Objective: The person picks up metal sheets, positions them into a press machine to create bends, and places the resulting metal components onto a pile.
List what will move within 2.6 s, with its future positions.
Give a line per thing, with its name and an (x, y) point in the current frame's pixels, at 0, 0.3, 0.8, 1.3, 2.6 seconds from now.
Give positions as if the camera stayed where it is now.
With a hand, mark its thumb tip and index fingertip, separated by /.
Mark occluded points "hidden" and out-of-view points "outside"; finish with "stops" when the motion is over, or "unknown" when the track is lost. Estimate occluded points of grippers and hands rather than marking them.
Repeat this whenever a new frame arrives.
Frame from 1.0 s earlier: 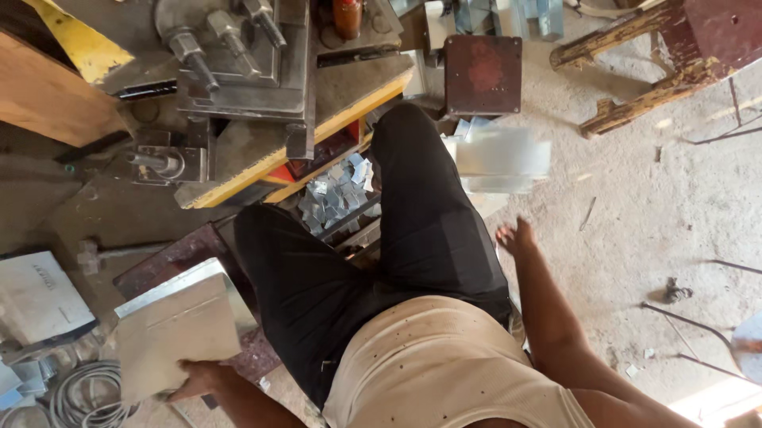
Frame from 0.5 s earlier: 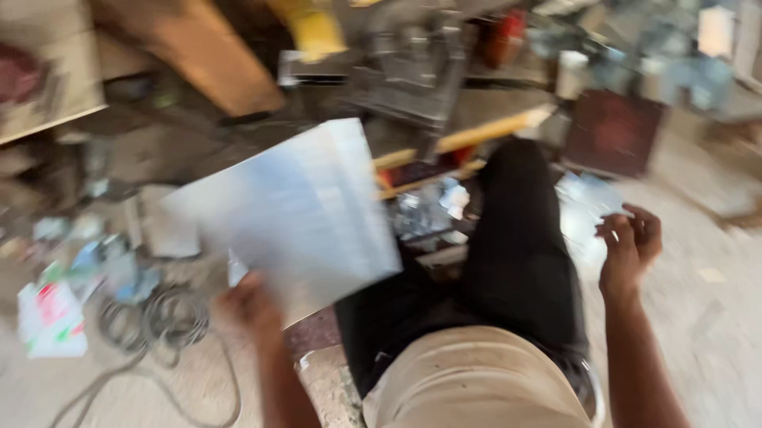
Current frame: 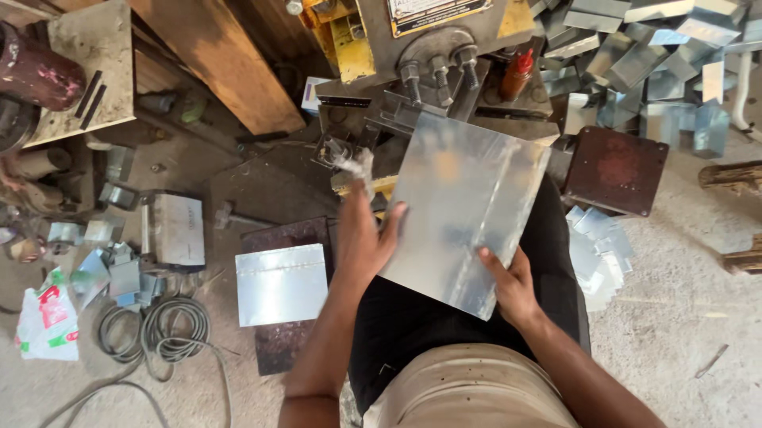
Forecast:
large seamed metal sheet: (464, 212) (462, 183) (468, 179) (463, 229) (487, 211)
small dirty rag: (355, 164) (443, 229) (475, 215) hidden (420, 277)
left hand: (402, 204)/(366, 175) (458, 281)/(440, 241) (454, 234)/(465, 224) (429, 272)/(425, 251) (393, 319)/(443, 282)
right hand: (487, 251)/(484, 236) (497, 195)/(484, 189) (520, 196)/(496, 188) (500, 257)/(498, 240) (510, 263)/(519, 244)

